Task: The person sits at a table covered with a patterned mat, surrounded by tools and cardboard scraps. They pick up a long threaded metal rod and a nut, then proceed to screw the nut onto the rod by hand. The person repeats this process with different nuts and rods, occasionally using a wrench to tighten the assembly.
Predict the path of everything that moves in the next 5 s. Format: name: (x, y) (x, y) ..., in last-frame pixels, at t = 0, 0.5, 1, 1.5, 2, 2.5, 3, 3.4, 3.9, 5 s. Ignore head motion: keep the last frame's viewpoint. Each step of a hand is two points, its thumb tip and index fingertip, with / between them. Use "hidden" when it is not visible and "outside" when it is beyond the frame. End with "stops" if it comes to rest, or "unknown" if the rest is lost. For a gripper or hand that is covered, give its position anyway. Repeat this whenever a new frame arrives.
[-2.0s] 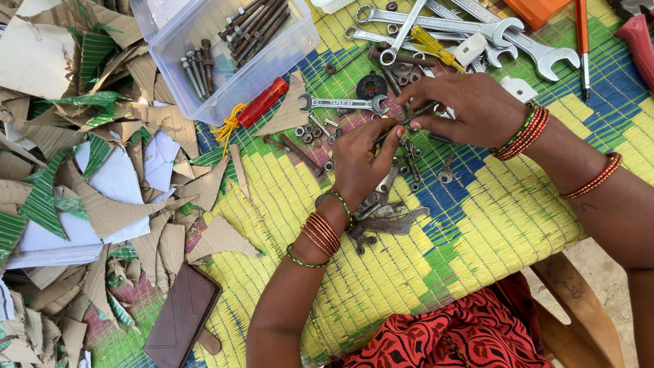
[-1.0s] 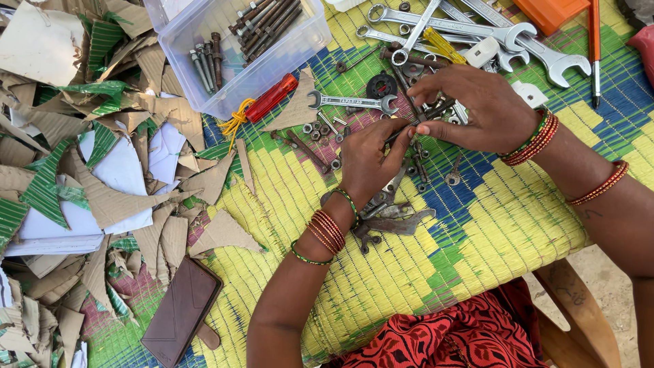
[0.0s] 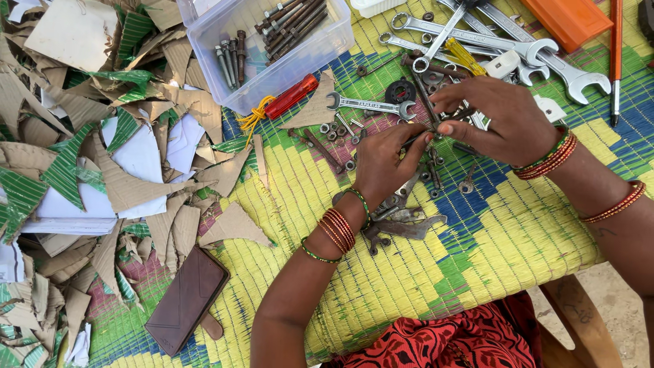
right hand: (439, 134)/(435, 102) (434, 140)/(431, 106) (432, 139)/(427, 106) (429, 142)/(428, 111) (434, 138)/(433, 112) (430, 139)/(431, 113) (432, 131)/(435, 112) (444, 119)/(467, 114) (442, 123)/(467, 118) (438, 125)/(463, 121)

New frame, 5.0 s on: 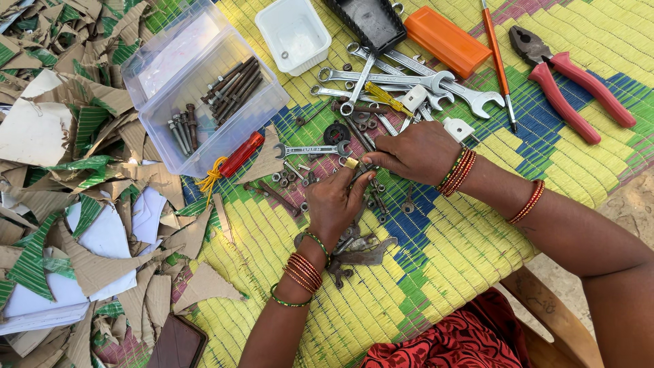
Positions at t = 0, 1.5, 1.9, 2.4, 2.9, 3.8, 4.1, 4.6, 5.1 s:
left hand: (372, 174)/(360, 170) (362, 167)/(356, 175) (375, 176)/(353, 159) (370, 171)/(352, 152) (370, 174)/(350, 152) (368, 171)/(352, 154) (356, 161)/(349, 151) (355, 161)/(347, 149) (348, 160)/(346, 147)
right hand: (370, 161)/(391, 154) (372, 163)/(395, 159) (373, 158)/(390, 152) (374, 157)/(387, 151) (372, 157)/(388, 152) (372, 159)/(385, 153) (369, 159)/(380, 150) (369, 158)/(376, 150) (368, 160)/(374, 150)

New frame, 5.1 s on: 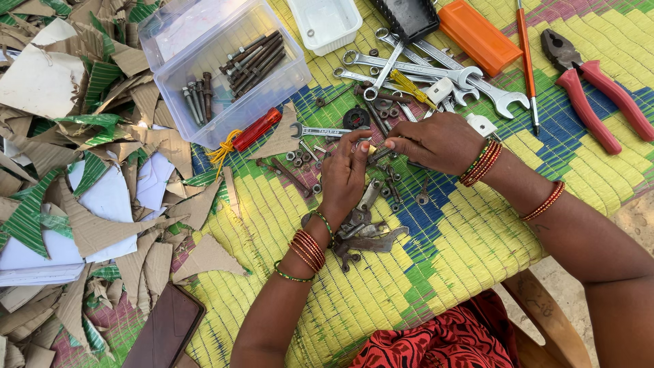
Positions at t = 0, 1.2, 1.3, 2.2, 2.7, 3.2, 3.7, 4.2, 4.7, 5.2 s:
dark threaded bolt: (378, 155) (370, 140) (374, 138) (381, 137) (381, 137) (378, 137) (385, 146) (384, 140) (384, 141) (392, 139)
left hand: (368, 144)/(366, 132) (368, 144)/(364, 129) (369, 146)/(366, 135) (378, 143)/(375, 134) (378, 144)/(374, 134) (374, 144)/(372, 133) (384, 151)/(379, 140) stops
right hand: (390, 146)/(395, 137) (380, 157)/(377, 139) (386, 154)/(384, 131) (403, 138)/(390, 123) (403, 138)/(390, 118) (401, 137)/(387, 115) (397, 128)/(391, 113) (400, 143)/(389, 114) (399, 142)/(392, 120) (392, 149)/(389, 103)

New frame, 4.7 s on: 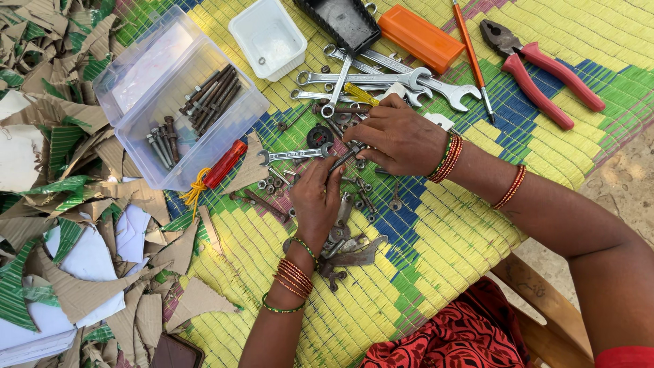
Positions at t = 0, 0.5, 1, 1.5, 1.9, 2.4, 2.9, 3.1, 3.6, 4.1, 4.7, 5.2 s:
dark threaded bolt: (343, 158) (350, 156) (354, 162) (349, 157) (352, 155) (351, 157) (358, 159) (356, 153) stops
small hex nut: (356, 149) (358, 149) (360, 156) (354, 153) (354, 154) (351, 157) (357, 159) (350, 157) (348, 160) (337, 164) (347, 155) (346, 155)
right hand: (358, 158)/(346, 138) (352, 165)/(341, 122) (351, 149)/(346, 127) (358, 164)/(341, 129) (355, 157)/(345, 122) (356, 168)/(346, 135) (353, 137)/(353, 126) (353, 168)/(345, 128) (351, 169)/(346, 131) (351, 168)/(350, 133) (356, 162)/(352, 135) (348, 160)/(346, 135)

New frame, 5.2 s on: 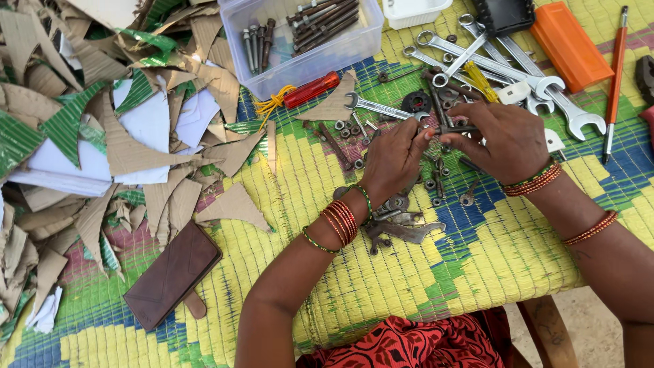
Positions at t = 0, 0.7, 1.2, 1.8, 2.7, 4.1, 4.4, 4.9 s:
dark threaded bolt: (454, 130) (458, 135) (446, 132) (366, 9) (326, 52) hidden hidden hidden
small hex nut: (445, 130) (445, 135) (439, 133) (353, 7) hidden hidden hidden hidden
left hand: (431, 133)/(418, 137) (431, 133)/(417, 144) (431, 134)/(415, 143) (431, 141)/(427, 141) (427, 141)/(424, 138) (376, 149)/(370, 139) (321, 152)/(338, 137) (341, 159)/(339, 159)
right hand: (445, 135)/(455, 110) (444, 150)/(454, 114) (445, 137)/(452, 114) (376, 28)/(392, 10) unknown

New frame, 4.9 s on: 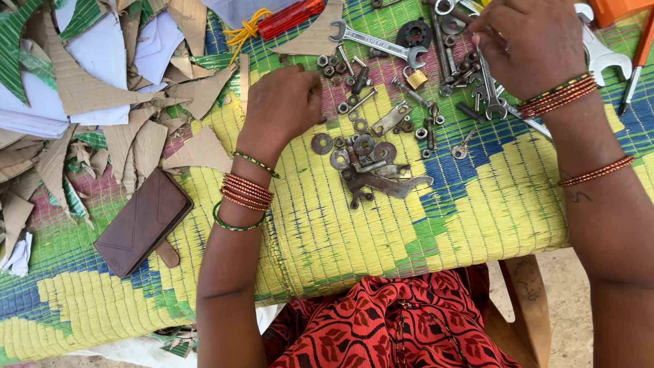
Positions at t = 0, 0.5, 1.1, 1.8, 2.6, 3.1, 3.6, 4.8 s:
long steel threaded rod: (441, 47) (441, 47) (441, 47) (441, 47) (359, 62) (270, 99) (301, 97) (380, 90)
rusty long bolt: (323, 86) (327, 81) (307, 94) stops
left hand: (316, 94)/(315, 93) (343, 94)/(335, 69) (353, 148)/(349, 133) (345, 164)/(346, 157) (330, 155)/(338, 146) (280, 130)/(289, 126) (291, 126)/(308, 128) (370, 105)/(372, 103)
right hand: (492, 45)/(490, 44) (469, 71)/(438, 72) (442, 85)/(443, 70) (433, 78)/(442, 74) (393, 115)/(391, 100) (326, 55)/(322, 49) (337, 82)/(335, 70) (417, 72)/(406, 47)

